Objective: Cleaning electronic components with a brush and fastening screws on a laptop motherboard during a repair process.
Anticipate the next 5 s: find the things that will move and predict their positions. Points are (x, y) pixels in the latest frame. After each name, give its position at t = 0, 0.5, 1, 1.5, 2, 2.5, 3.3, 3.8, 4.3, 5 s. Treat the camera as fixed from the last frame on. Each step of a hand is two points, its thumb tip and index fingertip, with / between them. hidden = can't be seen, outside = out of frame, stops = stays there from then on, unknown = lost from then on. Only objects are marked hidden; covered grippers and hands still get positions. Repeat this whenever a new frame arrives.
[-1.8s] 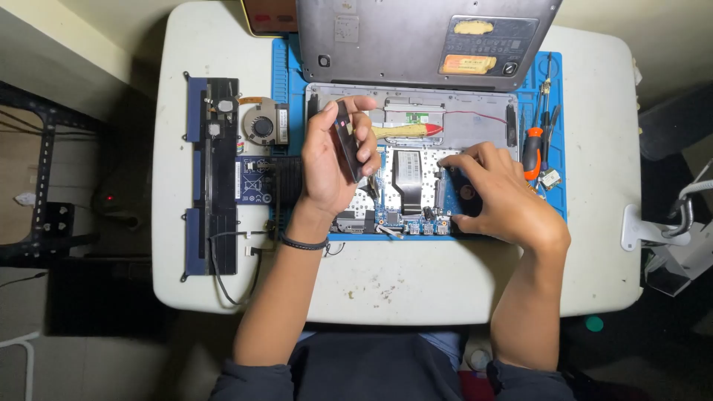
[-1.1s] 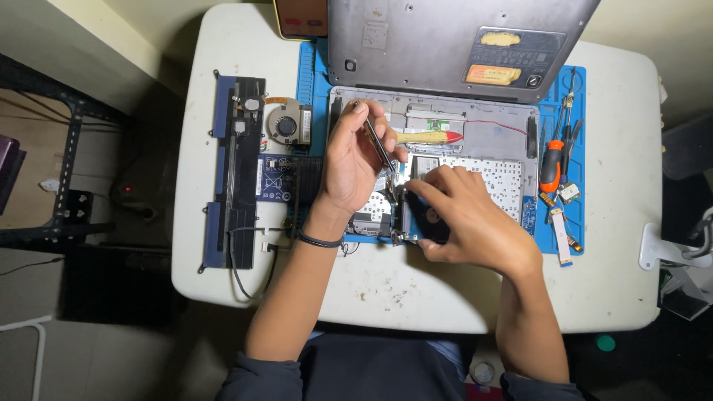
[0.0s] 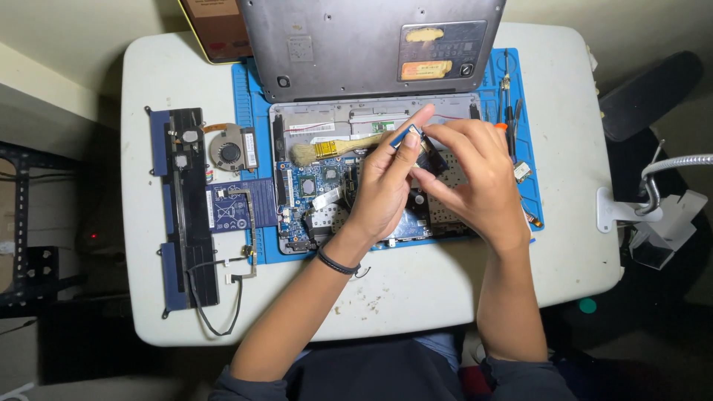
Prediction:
laptop hard drive with blue circuit board: (410, 212) (410, 212) (410, 212) (410, 212) (410, 212) (410, 212) (410, 212) (395, 213) (394, 213) (439, 197)
small blue circuit board: (421, 149) (432, 160) (438, 166) (428, 163) (428, 163) (443, 160) (441, 160) (432, 157) stops
left hand: (416, 134)/(422, 99) (414, 159)/(408, 114) (404, 173)/(419, 157) (406, 179)/(415, 160) (406, 179)/(414, 162) (407, 180)/(416, 160) (403, 176)/(416, 160) (355, 156)/(384, 143) (355, 158)/(379, 147) (400, 194)/(411, 172)
right hand: (411, 167)/(423, 126) (434, 170)/(428, 144) (444, 181)/(432, 154) (436, 171)/(420, 149) (436, 173)/(420, 150) (470, 171)/(459, 146) (468, 172)/(459, 145) (401, 245)/(390, 190) (407, 244)/(385, 189) (446, 225)/(429, 168)

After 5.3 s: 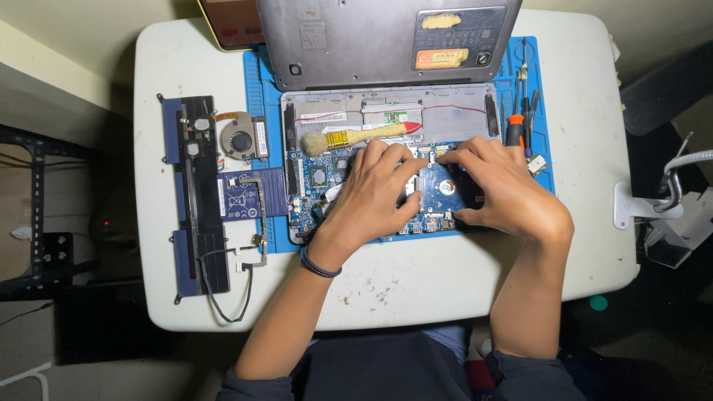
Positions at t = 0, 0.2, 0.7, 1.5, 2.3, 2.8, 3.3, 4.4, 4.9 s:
right hand: (461, 221)/(443, 163) (464, 225)/(444, 167) (467, 225)/(446, 167) (503, 166)/(481, 149) (477, 168)/(474, 139) (469, 171)/(469, 144) (464, 172)/(465, 143) stops

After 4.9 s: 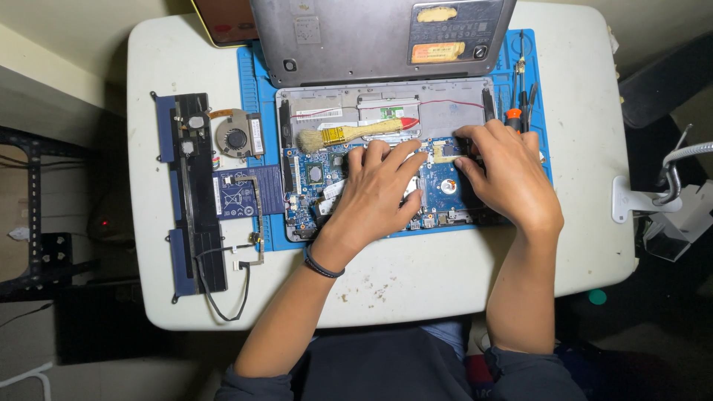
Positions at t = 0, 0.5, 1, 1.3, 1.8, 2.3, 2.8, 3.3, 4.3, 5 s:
left hand: (415, 195)/(423, 160) (408, 181)/(419, 162) (414, 204)/(419, 175) (418, 206)/(425, 174) (417, 205)/(429, 172) (416, 206)/(424, 175) (411, 194)/(420, 174) (417, 203)/(422, 184) (419, 202)/(421, 182) (396, 173)/(407, 171)
right hand: (462, 162)/(460, 136) (459, 157)/(459, 154) (492, 150)/(487, 151) (510, 145)/(499, 146) (494, 158)/(488, 158) (489, 167)/(486, 163) (487, 168)/(485, 162) (501, 147)/(495, 150) (509, 144)/(499, 148) (487, 126)/(475, 129)

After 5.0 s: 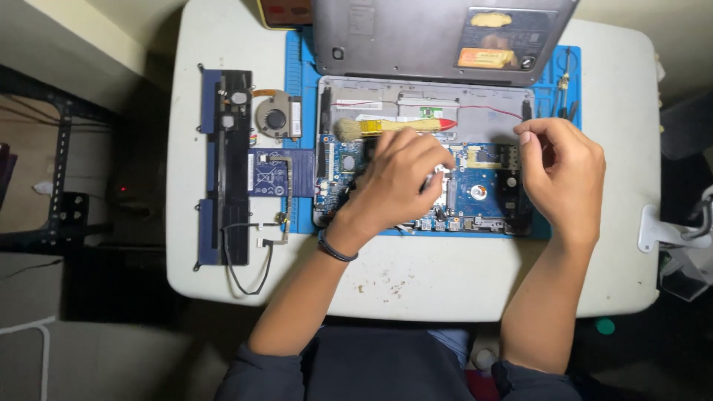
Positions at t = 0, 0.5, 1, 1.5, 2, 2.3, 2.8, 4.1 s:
paintbrush with red-tipped wooden handle: (396, 127) (396, 127) (396, 127) (396, 127) (396, 127) (396, 127) (396, 127) (477, 109)
black and grey cable with connectors: (255, 226) (255, 226) (255, 226) (267, 215) (273, 225) (257, 220) (395, 220) (355, 172)
left hand: (436, 172)/(448, 171) (453, 201)/(464, 185) (471, 199)/(486, 193) (468, 181)/(481, 179) (465, 183)/(473, 178) (457, 167)/(468, 180) (468, 178)/(454, 134) (412, 108)/(414, 84)
right hand: (533, 136)/(520, 138) (388, 172)/(373, 157) (312, 201)/(286, 202) (312, 201)/(294, 206) (312, 207)/(301, 204) (296, 203)/(297, 198) (458, 120)/(457, 115) (493, 115)/(512, 98)

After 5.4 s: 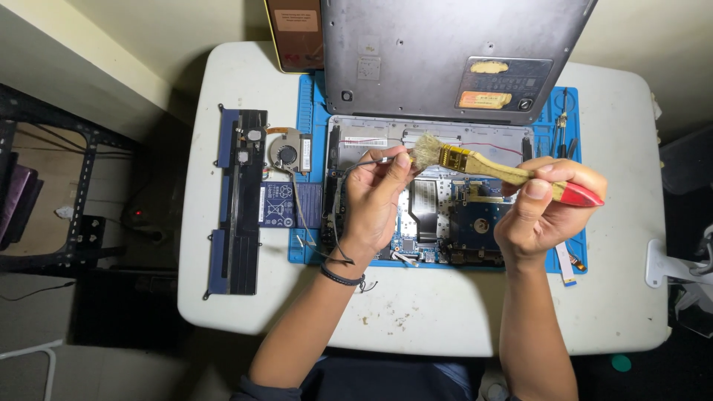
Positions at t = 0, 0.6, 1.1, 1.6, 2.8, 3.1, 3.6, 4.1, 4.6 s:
paintbrush with red-tipped wooden handle: (496, 170) (510, 172) (503, 174) (517, 173) (503, 175) (501, 173) (516, 179) (511, 181) (502, 172)
black and grey cable with connectors: (336, 212) (335, 224) (330, 217) (340, 224) (372, 232) (369, 216) (370, 238) (349, 243) (355, 243)
left hand: (404, 162)/(399, 153) (405, 162)/(404, 154) (408, 165)/(405, 154) (412, 164)/(407, 152) (423, 171)/(406, 153) (415, 163)/(401, 153) (420, 178)/(411, 151) (417, 173)/(416, 159) (420, 178)/(406, 153)
right hand: (538, 179)/(548, 176) (559, 181)/(564, 178) (553, 179)/(556, 175) (575, 179)/(573, 176) (564, 175)/(559, 171) (559, 179)/(553, 174) (579, 181)/(573, 178) (573, 180)/(568, 178) (559, 171)/(557, 168)

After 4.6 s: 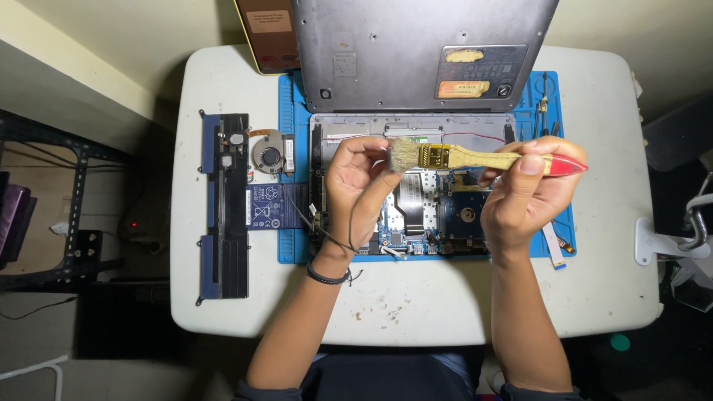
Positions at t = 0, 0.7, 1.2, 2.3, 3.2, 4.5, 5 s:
paintbrush with red-tipped wooden handle: (481, 159) (484, 161) (495, 162) (474, 176) (481, 161) (493, 167) (479, 172)
black and grey cable with connectors: (340, 239) (342, 228) (336, 224) (311, 219) (313, 220) (308, 213) (303, 209)
left hand: (400, 171)/(384, 146) (405, 168)/(370, 148) (400, 165)/(390, 147) (380, 161)/(376, 145) (386, 164)/(385, 147) (391, 172)/(386, 167) (381, 164)/(383, 156)
right hand: (532, 154)/(532, 151) (533, 168)/(534, 166) (540, 164)/(544, 163) (520, 179)/(522, 178) (539, 159)/(538, 154) (547, 163)/(549, 160) (532, 166)/(532, 166)

